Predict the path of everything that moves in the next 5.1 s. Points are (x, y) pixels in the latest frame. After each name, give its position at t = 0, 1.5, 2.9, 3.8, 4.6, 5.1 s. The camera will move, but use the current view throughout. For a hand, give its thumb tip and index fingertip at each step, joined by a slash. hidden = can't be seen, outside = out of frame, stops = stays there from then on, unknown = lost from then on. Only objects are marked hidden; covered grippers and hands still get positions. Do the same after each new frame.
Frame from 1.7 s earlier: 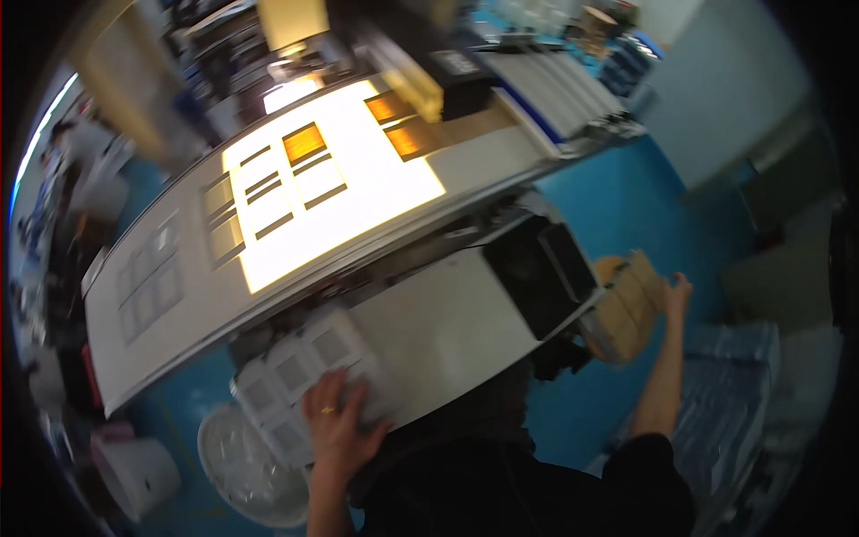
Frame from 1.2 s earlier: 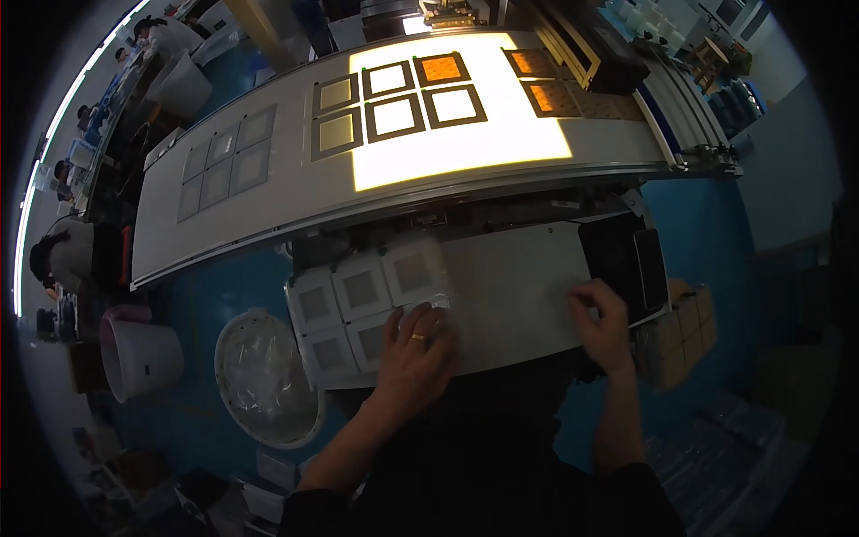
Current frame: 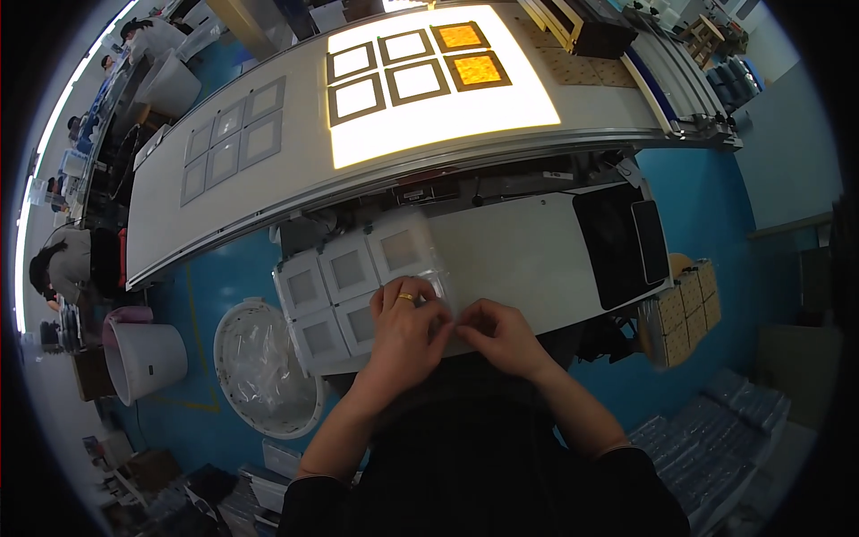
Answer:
gray six-window frame sheet: (356, 297) (358, 297) (356, 319) (40, 317) (133, 213) (130, 215)
clear plastic film: (360, 297) (252, 317) (233, 386) hidden hidden hidden
left hand: (448, 327)/(446, 321) (209, 311)/(213, 321) (304, 357)/(336, 332) (47, 305)/(51, 279) (132, 242)/(133, 229) (157, 241)/(142, 254)
right hand: (464, 331)/(467, 324) (460, 310)/(470, 327) (489, 322)/(500, 348) (520, 245)/(525, 247) (524, 245)/(531, 253) (521, 246)/(529, 252)

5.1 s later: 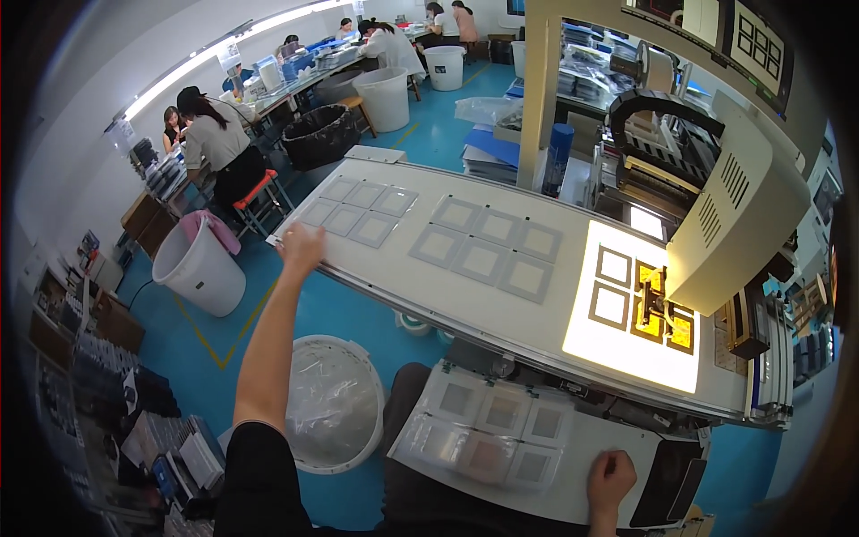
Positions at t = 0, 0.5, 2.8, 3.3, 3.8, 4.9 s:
left hand: (322, 229)/(296, 221) (369, 245)/(326, 228) (364, 235)/(322, 221) unknown

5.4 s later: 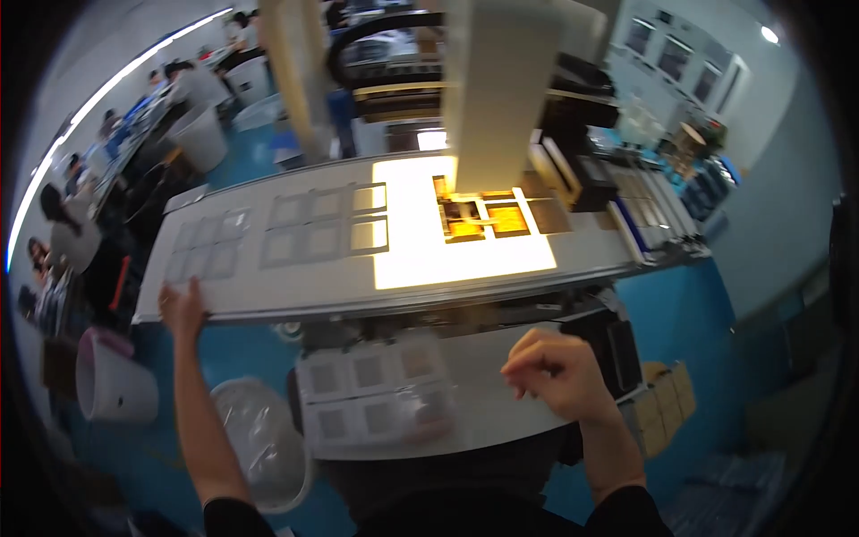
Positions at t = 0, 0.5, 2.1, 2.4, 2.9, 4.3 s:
brown-backed six-panel sheet: (647, 212) (647, 212) (719, 374) (678, 406) (657, 406) (656, 409)
left hand: (191, 285)/(164, 287) (186, 285)/(166, 286) (189, 289)/(164, 282) (218, 319)/(181, 306) (245, 348)/(203, 330) (464, 434)/(461, 397)
right hand: (521, 364)/(514, 366) (697, 203)/(700, 205) (758, 356)/(756, 354) (720, 398)/(720, 396) (694, 398)/(694, 399) (464, 383)/(466, 381)

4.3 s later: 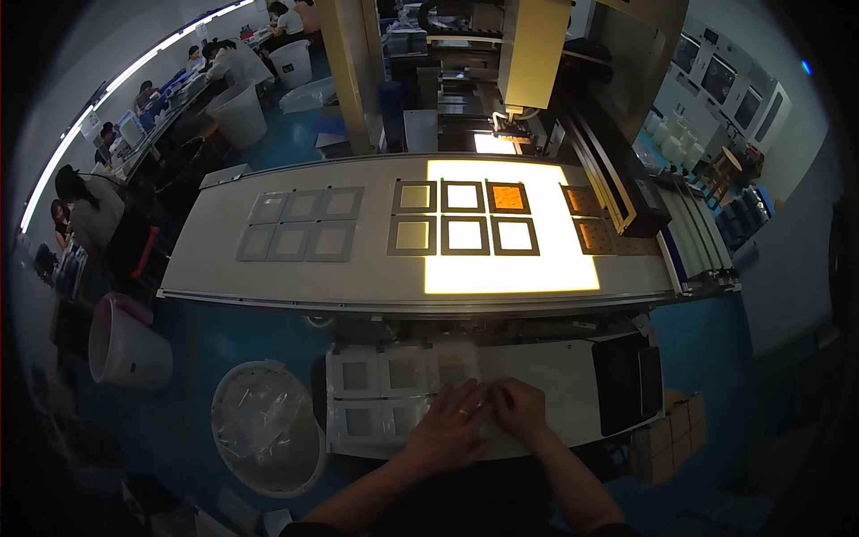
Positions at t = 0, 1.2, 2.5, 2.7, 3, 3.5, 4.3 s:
clear plastic film: (405, 395) (405, 395) (405, 395) (405, 395) (407, 395) (409, 395) (247, 388)
left hand: (492, 441)/(495, 404) (481, 439)/(492, 410) (477, 440)/(474, 433) (475, 439)/(473, 433) (474, 431)/(471, 428) (486, 426)/(479, 413) (198, 383)/(201, 390)
right hand: (497, 390)/(499, 389) (497, 388)/(499, 387) (485, 440)/(486, 437) (485, 444)/(488, 441) (483, 441)/(487, 440) (486, 425)/(490, 428) (484, 413)/(487, 425)

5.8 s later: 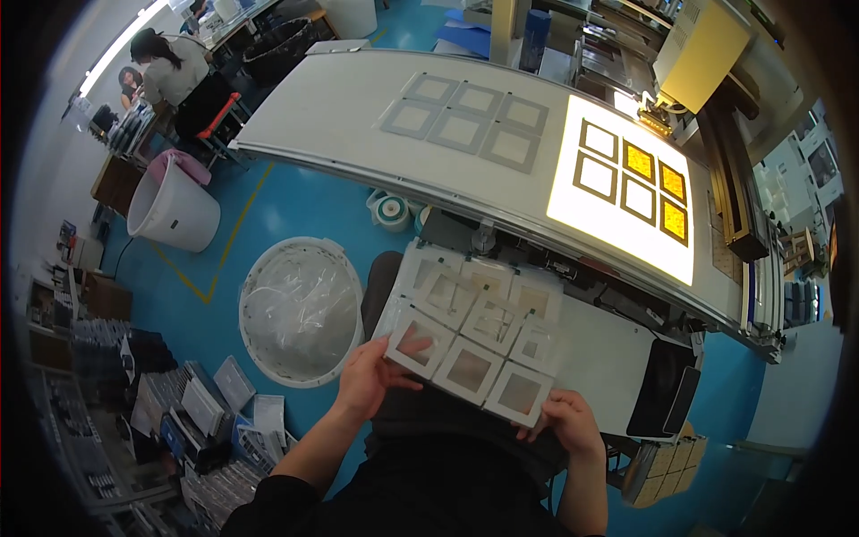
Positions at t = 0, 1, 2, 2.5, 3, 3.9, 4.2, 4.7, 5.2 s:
brown-backed six-panel sheet: (727, 252) (727, 252) (727, 252) (727, 252) (762, 270) (762, 278) (753, 279) hidden (723, 470)
gray six-window frame sheet: (478, 341) (282, 73) (419, 84) stops
left hand: (384, 336)/(417, 333) (217, 91)/(232, 80) (291, 129)/(284, 115) (508, 395)/(533, 366) (521, 398)/(540, 370) (517, 394)/(537, 367) (524, 389)/(538, 364) (506, 403)/(531, 375) (507, 392)/(529, 362)
right hand: (554, 400)/(537, 414) (592, 357)/(595, 366) (618, 368)/(619, 370) (798, 297)/(799, 298) (768, 307)/(772, 320) (776, 333)/(777, 330) (774, 332)/(777, 333) unknown

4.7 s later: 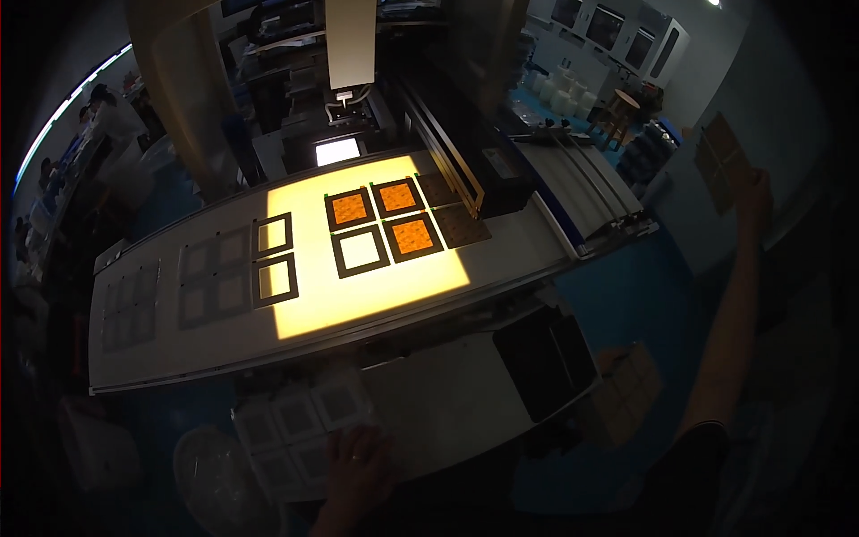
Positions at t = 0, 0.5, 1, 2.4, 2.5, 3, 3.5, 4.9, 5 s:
brown-backed six-panel sheet: (723, 162) (670, 361) (626, 388) (624, 395) stops
gray six-window frame sheet: (306, 438) (306, 438) (306, 438) (306, 438) (306, 438) (306, 438) (306, 438) (313, 455) (313, 455)
clear plastic film: hidden hidden hidden (304, 440) (304, 440) (304, 440) (305, 438) (166, 472) (163, 472)
left hand: (401, 475)/(397, 445) (393, 467)/(385, 438) (391, 468)/(387, 438) (394, 470)/(395, 442) (392, 468)/(392, 443) (387, 458)/(382, 450) (375, 447)/(369, 441) (131, 480)/(135, 474) (128, 478)/(132, 472)
right hand: (754, 169)/(755, 171) (729, 323)/(724, 326) (671, 372)/(664, 376) (541, 370)/(539, 366) (460, 406)/(457, 400) (408, 452)/(408, 443) (393, 453)/(401, 448) (402, 448)/(414, 456) (405, 447)/(416, 455)

